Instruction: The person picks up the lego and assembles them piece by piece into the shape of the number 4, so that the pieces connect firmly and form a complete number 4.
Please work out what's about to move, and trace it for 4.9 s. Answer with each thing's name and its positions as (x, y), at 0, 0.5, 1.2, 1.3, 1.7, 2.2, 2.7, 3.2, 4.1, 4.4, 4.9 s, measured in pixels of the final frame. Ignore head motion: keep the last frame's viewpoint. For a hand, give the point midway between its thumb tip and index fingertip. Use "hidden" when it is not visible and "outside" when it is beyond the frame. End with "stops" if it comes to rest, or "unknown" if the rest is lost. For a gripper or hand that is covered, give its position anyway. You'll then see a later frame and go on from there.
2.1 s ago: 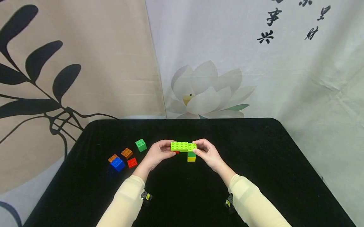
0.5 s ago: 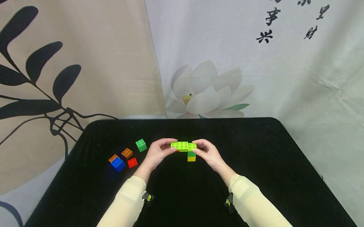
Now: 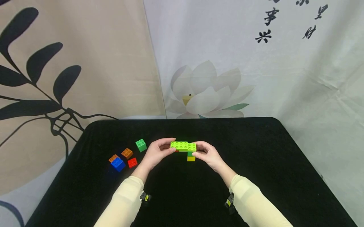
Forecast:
red square lego brick: (133, 163) (133, 163) (133, 163) (133, 163) (133, 163) (133, 163) (139, 166) (141, 166) (144, 168) (149, 169) (159, 161)
left hand: (171, 144) (151, 149) (127, 155) (126, 156) (130, 161) (135, 163) (137, 164) (139, 166) (141, 168) (147, 169) (157, 161)

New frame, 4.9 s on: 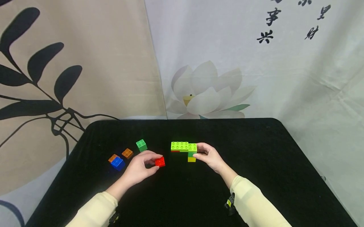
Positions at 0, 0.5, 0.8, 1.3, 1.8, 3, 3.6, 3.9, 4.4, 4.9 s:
red square lego brick: (160, 162) (176, 156) (185, 152) (193, 145) stops
left hand: (157, 162) (173, 156) (182, 152) (190, 145) (191, 144) (190, 146) (190, 145) (190, 146) (190, 146) (186, 140)

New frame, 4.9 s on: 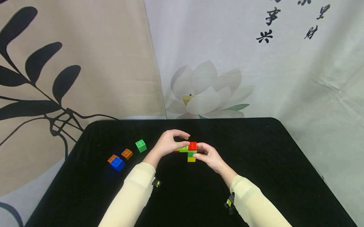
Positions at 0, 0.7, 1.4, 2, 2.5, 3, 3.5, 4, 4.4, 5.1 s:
left hand: (185, 140) (185, 142) (190, 146) (190, 145) (182, 139) (162, 138) (141, 135) (139, 139) (139, 142) (143, 143)

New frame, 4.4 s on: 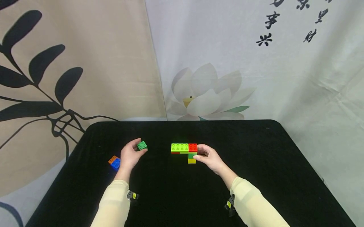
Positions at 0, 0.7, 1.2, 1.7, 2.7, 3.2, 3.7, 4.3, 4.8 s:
green square lego brick: (142, 146) (147, 146) (156, 139) (175, 135) (194, 142) stops
left hand: (140, 143) (143, 144) (152, 136) (172, 133) (192, 140) stops

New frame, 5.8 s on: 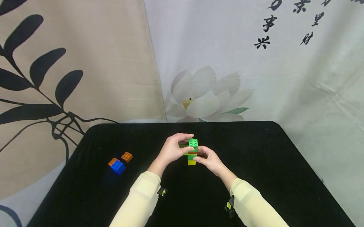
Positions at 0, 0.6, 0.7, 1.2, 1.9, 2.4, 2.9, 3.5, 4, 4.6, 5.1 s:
blue square lego brick: (118, 167) (118, 167) (118, 167) (118, 167) (118, 167) (118, 167) (118, 167) (118, 167) (118, 168) (121, 169) (130, 163)
left hand: (190, 142) (168, 143) (165, 143) (156, 146) (150, 148) (139, 150) (123, 150) (117, 160) (118, 164) (120, 164) (128, 159)

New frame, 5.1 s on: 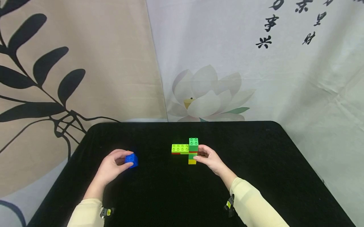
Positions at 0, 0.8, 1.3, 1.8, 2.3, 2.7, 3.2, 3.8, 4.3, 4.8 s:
blue square lego brick: (131, 161) (168, 144) (174, 143) stops
left hand: (129, 157) (166, 141) (173, 140) (174, 141) (176, 141) (175, 141) (177, 141) (176, 141) (176, 141) (167, 142)

